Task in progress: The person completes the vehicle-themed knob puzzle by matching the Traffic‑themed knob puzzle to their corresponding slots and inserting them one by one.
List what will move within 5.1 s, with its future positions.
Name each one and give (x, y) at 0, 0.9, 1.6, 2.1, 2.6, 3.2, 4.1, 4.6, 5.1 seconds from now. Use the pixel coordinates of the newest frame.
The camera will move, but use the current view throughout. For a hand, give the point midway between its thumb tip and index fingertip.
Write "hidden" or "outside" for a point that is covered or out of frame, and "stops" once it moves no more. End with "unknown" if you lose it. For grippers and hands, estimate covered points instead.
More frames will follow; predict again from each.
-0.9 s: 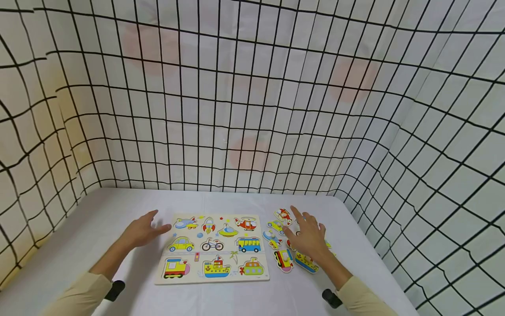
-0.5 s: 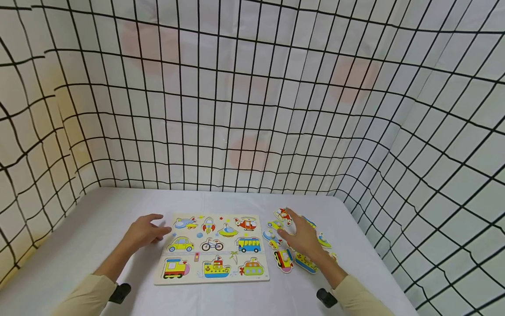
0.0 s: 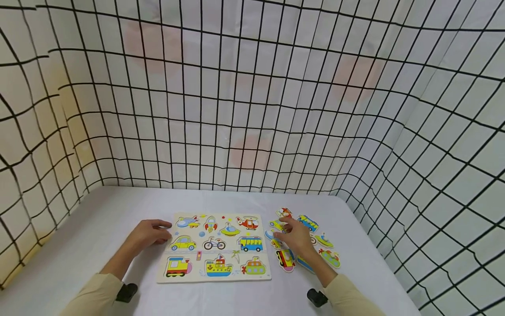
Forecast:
blue and white airplane puzzle piece: (271, 236) (271, 236) (271, 236) (271, 233) (246, 222) (210, 226) (186, 224) stops
right hand: (281, 226) (278, 235) (277, 234) (276, 230) (252, 219) (216, 221) (195, 221) (192, 219) (192, 218)

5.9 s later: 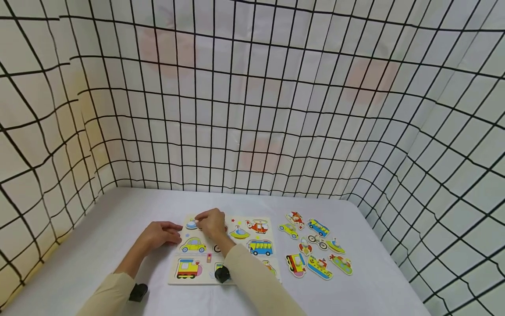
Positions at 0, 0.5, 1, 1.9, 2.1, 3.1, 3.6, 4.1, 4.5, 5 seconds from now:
red and white rocket puzzle piece: (305, 246) (305, 246) (305, 246) (305, 246) (305, 246) (305, 246) (304, 248) (304, 247) (304, 248) (295, 237)
right hand: (200, 220) (201, 221) (212, 215) (263, 202) (273, 204) (306, 234) (308, 242) (309, 244) (308, 244) (298, 234)

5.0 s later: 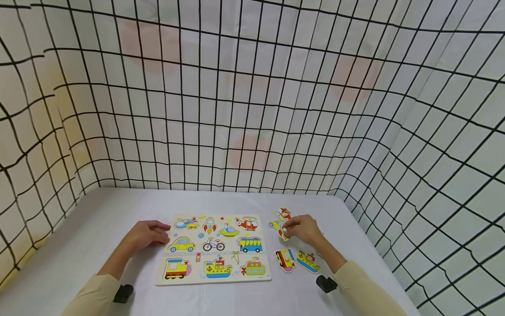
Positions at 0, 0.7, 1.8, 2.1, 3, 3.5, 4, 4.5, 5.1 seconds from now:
red and white rocket puzzle piece: (284, 233) (250, 228) (211, 231) (209, 228) stops
right hand: (288, 230) (255, 227) (217, 228) (215, 227) (213, 224) (214, 224) (231, 220) (254, 214) (279, 215)

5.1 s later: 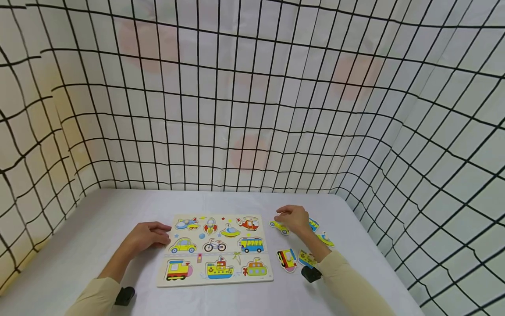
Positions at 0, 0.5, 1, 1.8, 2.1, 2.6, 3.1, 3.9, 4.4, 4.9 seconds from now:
yellow and blue flying saucer puzzle piece: (326, 241) (326, 241) (326, 241) (324, 239) (324, 239) (324, 238) (317, 229) (290, 227) (268, 229) (247, 233)
right hand: (280, 214) (306, 217) (326, 226) (329, 237) (329, 237) (329, 235) (321, 227) (294, 224) (271, 226) (250, 231)

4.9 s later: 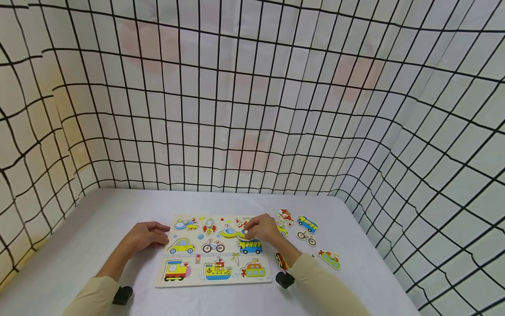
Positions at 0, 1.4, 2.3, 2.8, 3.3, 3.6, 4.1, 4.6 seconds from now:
yellow and blue flying saucer puzzle piece: (245, 234) (227, 234) stops
right hand: (248, 232) (233, 231) (233, 230) (237, 225) (252, 220) (263, 217) (281, 217) (301, 220)

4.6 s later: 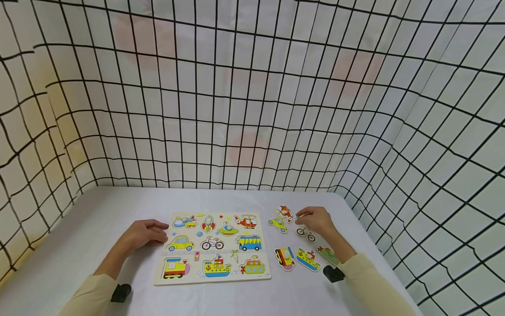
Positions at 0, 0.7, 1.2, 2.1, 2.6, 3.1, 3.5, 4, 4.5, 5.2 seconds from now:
red helicopter puzzle piece: (284, 212) (284, 212) (284, 212) (283, 213) (282, 212) (282, 210) (276, 212) (268, 219) (259, 226) (252, 229)
right hand: (300, 218) (301, 214) (293, 213) (289, 212) (288, 212) (288, 210) (281, 210) (272, 219) (263, 225) (258, 229)

